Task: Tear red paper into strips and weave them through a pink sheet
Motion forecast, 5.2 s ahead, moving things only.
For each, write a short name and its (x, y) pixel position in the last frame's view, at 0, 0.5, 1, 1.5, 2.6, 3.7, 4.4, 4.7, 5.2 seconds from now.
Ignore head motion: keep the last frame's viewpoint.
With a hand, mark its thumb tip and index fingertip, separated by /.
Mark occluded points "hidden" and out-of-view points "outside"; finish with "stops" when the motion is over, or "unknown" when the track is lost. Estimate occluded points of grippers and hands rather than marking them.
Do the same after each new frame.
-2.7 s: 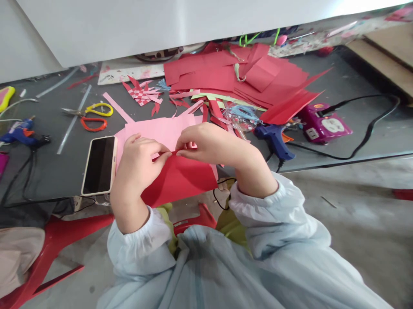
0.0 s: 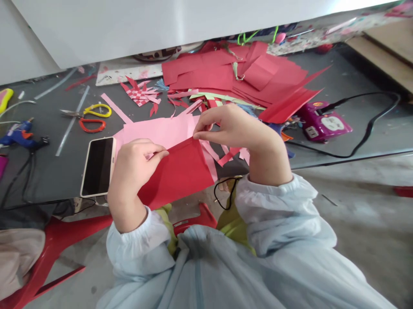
red paper sheet: (179, 172) (177, 173) (181, 172) (197, 163) (167, 168) (177, 178) (181, 190) stops
left hand: (164, 152)/(167, 157) (162, 151)/(165, 157) (160, 153)/(163, 156) (155, 153)/(158, 158) (127, 137)/(128, 142) (143, 133)/(152, 139) (166, 143)/(165, 155) (168, 147)/(168, 158) (170, 144)/(173, 153)
right hand: (197, 135)/(196, 141) (183, 137)/(183, 139) (188, 138)/(190, 143) (211, 129)/(216, 133) (201, 146)/(205, 150) (184, 150)/(179, 154) (167, 151)/(171, 146) (172, 149)/(171, 147) (174, 151)/(171, 141)

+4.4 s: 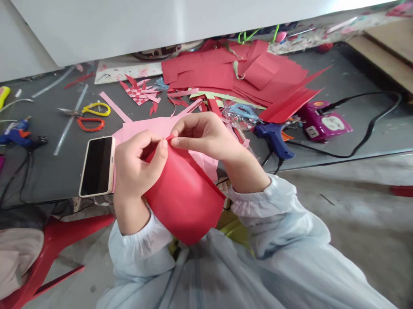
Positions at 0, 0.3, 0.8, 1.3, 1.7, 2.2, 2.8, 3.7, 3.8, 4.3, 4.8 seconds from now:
red paper sheet: (181, 190) (182, 191) (180, 191) (187, 196) (181, 191) (180, 190) (182, 185) (182, 177) (182, 177) (183, 178) (185, 180)
left hand: (166, 142)/(165, 155) (168, 146)/(168, 157) (170, 144)/(173, 153) (173, 142)/(171, 152) (173, 147)/(173, 152) (171, 147)/(169, 150) (175, 150)/(172, 156) (174, 151)/(162, 166) (174, 150)/(159, 167) (173, 146)/(172, 150) (170, 143)/(168, 147)
right hand: (167, 150)/(171, 145) (173, 148)/(171, 147) (174, 150)/(172, 141) (175, 147)/(173, 140) (176, 152)/(172, 141) (173, 148)/(172, 142) (175, 153)/(171, 143) (170, 149)/(170, 143) (171, 150)/(172, 142) (171, 144)/(173, 141) (171, 138)/(174, 136)

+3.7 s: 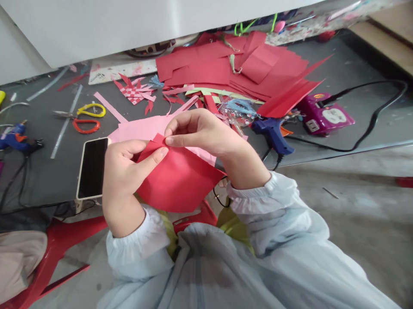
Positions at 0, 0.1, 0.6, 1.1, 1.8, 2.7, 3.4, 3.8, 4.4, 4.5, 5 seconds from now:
red paper sheet: (177, 178) (177, 178) (177, 180) (179, 181) (180, 177) (178, 155) (179, 149) stops
left hand: (168, 152)/(156, 167) (167, 151)/(154, 168) (166, 147)/(165, 151) (163, 144)/(162, 148) (168, 149)/(167, 148) (133, 127)/(124, 114) (154, 120)/(170, 128) (160, 127)/(159, 132) (159, 126)/(158, 133) (159, 125)/(157, 133) (160, 122)/(157, 131)
right hand: (163, 150)/(164, 144) (163, 151)/(165, 143) (162, 146)/(166, 141) (162, 139)/(167, 137) (164, 148)/(167, 140) (173, 124)/(179, 124) (158, 119)/(168, 120) (156, 130)/(165, 128) (154, 124)/(164, 127) (155, 123)/(164, 127) (155, 116)/(165, 125)

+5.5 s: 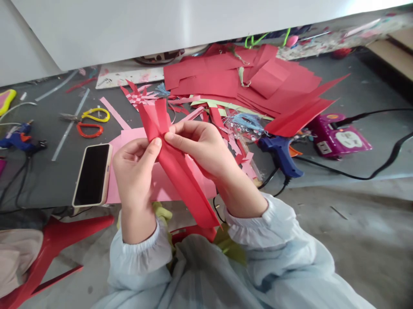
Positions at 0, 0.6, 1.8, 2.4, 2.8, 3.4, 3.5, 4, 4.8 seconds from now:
red paper sheet: (179, 170) (178, 166) (173, 158) (171, 160) (171, 157) (169, 153) (169, 153) (169, 151) (166, 146)
left hand: (160, 137)/(158, 145) (158, 135)/(154, 140) (162, 136)/(159, 145) (166, 140)/(163, 146) (163, 138)/(160, 142) (168, 141)/(168, 143) (168, 140)/(166, 143) (166, 140)/(166, 141) (164, 138)/(162, 142)
right hand: (159, 138)/(167, 141) (162, 138)/(169, 142) (160, 141)/(170, 142) (161, 149)/(170, 143) stops

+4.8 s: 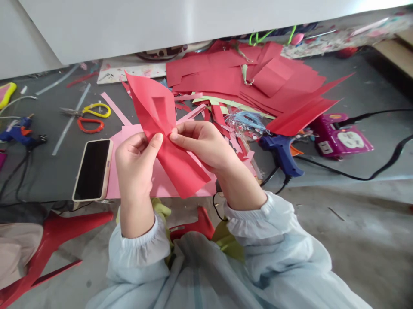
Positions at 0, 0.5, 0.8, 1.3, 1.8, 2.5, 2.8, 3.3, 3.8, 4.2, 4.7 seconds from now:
red paper sheet: (166, 142) (163, 135) (164, 128) (158, 124) (159, 118) (155, 115) (155, 112) (150, 110) (152, 106) (148, 104) (148, 102)
right hand: (162, 143)/(171, 141) (163, 148)/(170, 143) (165, 140)/(173, 140) (166, 134)/(173, 136) (166, 140)/(175, 138) (167, 140)/(173, 138) (166, 141)/(174, 139) (168, 135)/(174, 136) (166, 141)/(174, 140) (166, 139)/(172, 138) (166, 142)/(172, 140)

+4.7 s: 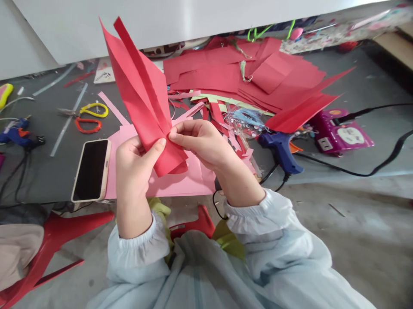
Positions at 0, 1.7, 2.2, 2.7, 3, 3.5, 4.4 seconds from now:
red paper sheet: (145, 100) (138, 96) (133, 95) (136, 94) (143, 91) (136, 88) (128, 84)
right hand: (164, 141)/(170, 139) (165, 137)/(172, 139) (163, 138)/(172, 138) (165, 132)/(171, 137) (163, 139)/(170, 139) (166, 134)/(171, 138) (164, 133)/(171, 137)

